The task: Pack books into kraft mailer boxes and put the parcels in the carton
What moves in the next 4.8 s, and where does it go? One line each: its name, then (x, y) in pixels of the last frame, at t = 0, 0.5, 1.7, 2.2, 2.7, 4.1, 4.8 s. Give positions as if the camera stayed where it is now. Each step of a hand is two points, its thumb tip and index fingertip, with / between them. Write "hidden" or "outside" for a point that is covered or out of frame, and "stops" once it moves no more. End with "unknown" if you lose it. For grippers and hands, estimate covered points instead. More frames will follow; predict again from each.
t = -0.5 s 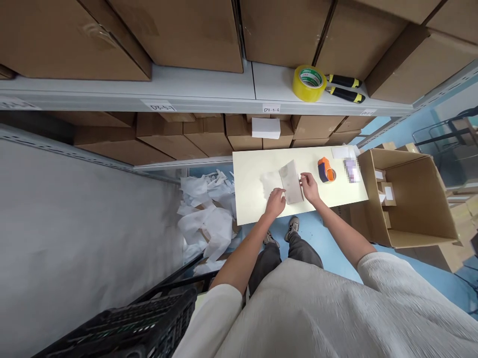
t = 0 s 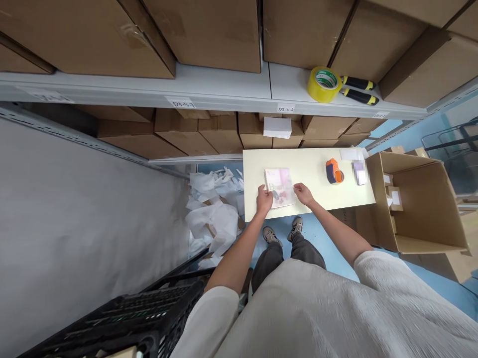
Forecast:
pink book in translucent wrap: (279, 187) (279, 187) (260, 165) (259, 167) (265, 170) stops
left hand: (270, 193)/(266, 185) (269, 197)/(267, 189) (255, 182)/(253, 173) (256, 188)/(256, 178) (257, 197)/(261, 192) (261, 208)/(258, 195) (256, 295)/(240, 285)
right hand: (295, 189)/(293, 187) (294, 191)/(293, 187) (272, 171)/(272, 171) (274, 172)/(272, 168) (276, 190)/(272, 186) (276, 196)/(270, 188) (254, 271)/(239, 268)

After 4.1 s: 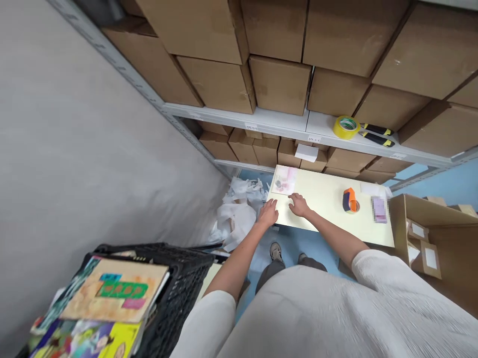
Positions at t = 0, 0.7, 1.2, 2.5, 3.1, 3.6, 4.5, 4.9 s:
left hand: (275, 212)/(277, 201) (249, 280)/(241, 265) outside outside outside outside outside outside
right hand: (291, 205)/(288, 198) (255, 258)/(244, 250) outside outside outside outside outside outside

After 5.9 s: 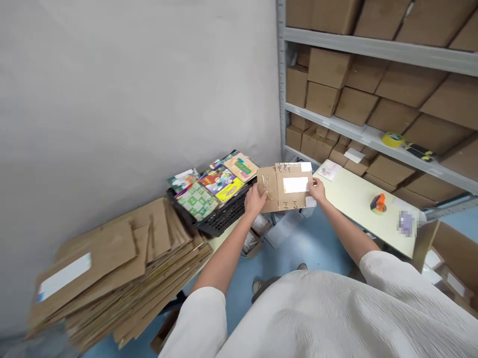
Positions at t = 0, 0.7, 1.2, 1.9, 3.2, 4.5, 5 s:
small kraft mailer box with handwriting and labels: (286, 187) (342, 184) (349, 190) (348, 189) (347, 188) (356, 168) (356, 170)
left hand: (266, 192)/(259, 183) (326, 182)/(325, 175) (334, 180)/(330, 176) (338, 194)/(341, 189) (338, 179)/(335, 176) (345, 158)/(342, 159) (348, 160)/(346, 160)
right hand: (309, 183)/(310, 179) (360, 191)/(363, 193) (365, 200)/(370, 199) (350, 201)/(350, 197) (358, 189)/(359, 183) (375, 172)/(373, 174) (372, 177)/(372, 175)

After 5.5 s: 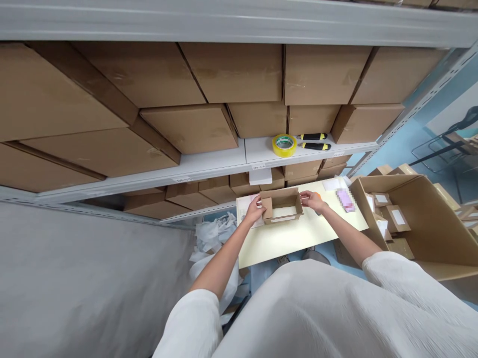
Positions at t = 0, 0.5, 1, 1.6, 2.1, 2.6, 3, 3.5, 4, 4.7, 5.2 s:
small kraft mailer box with handwriting and labels: (281, 206) (282, 208) (283, 207) (284, 209) (286, 209) (287, 212) (289, 212) (293, 210) (292, 210) (288, 214) (287, 216)
orange and blue tape dispenser: (319, 202) (319, 202) (319, 202) (319, 202) (319, 202) (319, 202) (316, 198) (319, 202) (313, 190) (293, 204) (293, 205)
left hand: (267, 207)/(266, 195) (265, 209)/(263, 200) (269, 224)/(267, 202) (274, 212)/(269, 202) (277, 214)/(271, 204) (277, 218)/(273, 207) (277, 217)/(280, 211) (277, 217)/(279, 210) (277, 217)/(279, 210) (275, 214)/(276, 210) (281, 208)/(281, 211)
right hand: (299, 200)/(299, 195) (301, 203)/(298, 193) (301, 197)/(298, 199) (298, 203)/(300, 199) (301, 204)/(302, 200) (302, 208)/(301, 204) (311, 204)/(310, 203) (318, 210)/(318, 210) (321, 195)/(319, 196) (305, 211)/(301, 203) (305, 211)/(301, 204)

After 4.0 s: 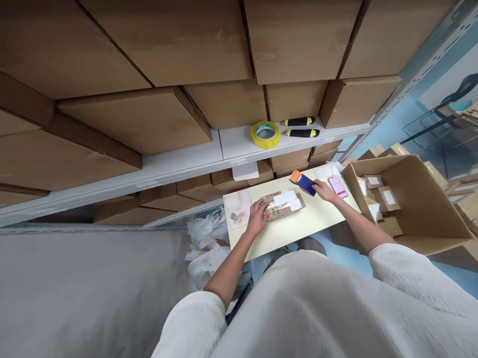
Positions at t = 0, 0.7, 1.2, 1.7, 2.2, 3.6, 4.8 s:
small kraft mailer box with handwriting and labels: (282, 205) (278, 210) (277, 213) (277, 213) (277, 213) (279, 209) (284, 203)
orange and blue tape dispenser: (303, 182) (280, 200) (281, 201) (277, 206) (282, 202) (278, 201) (307, 193)
left hand: (268, 212)/(269, 205) (265, 211)/(266, 206) (270, 204)/(271, 208) (264, 207)/(264, 209) (254, 210)/(252, 213) (264, 211)/(262, 205) (274, 218)/(267, 196)
right hand: (312, 187)/(311, 187) (296, 205)/(292, 197) (297, 205)/(292, 197) (293, 206)/(290, 201) (300, 203)/(295, 198) (297, 200)/(290, 195) (322, 192)/(313, 189)

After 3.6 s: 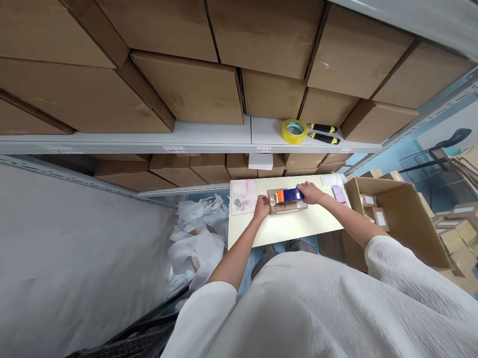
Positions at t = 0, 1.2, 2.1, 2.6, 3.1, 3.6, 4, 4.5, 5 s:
small kraft mailer box with handwriting and labels: (286, 204) (292, 199) stops
orange and blue tape dispenser: (290, 195) (315, 193) (328, 192) (321, 193) (310, 194) (307, 193) (307, 194) (306, 195) (312, 197)
left hand: (269, 204)/(268, 197) (278, 212)/(275, 191) stops
right hand: (304, 199)/(298, 193) (328, 197)/(320, 192) (339, 195)/(333, 191) (332, 197)/(325, 192) (318, 196)/(312, 190) (312, 196)/(309, 191) unknown

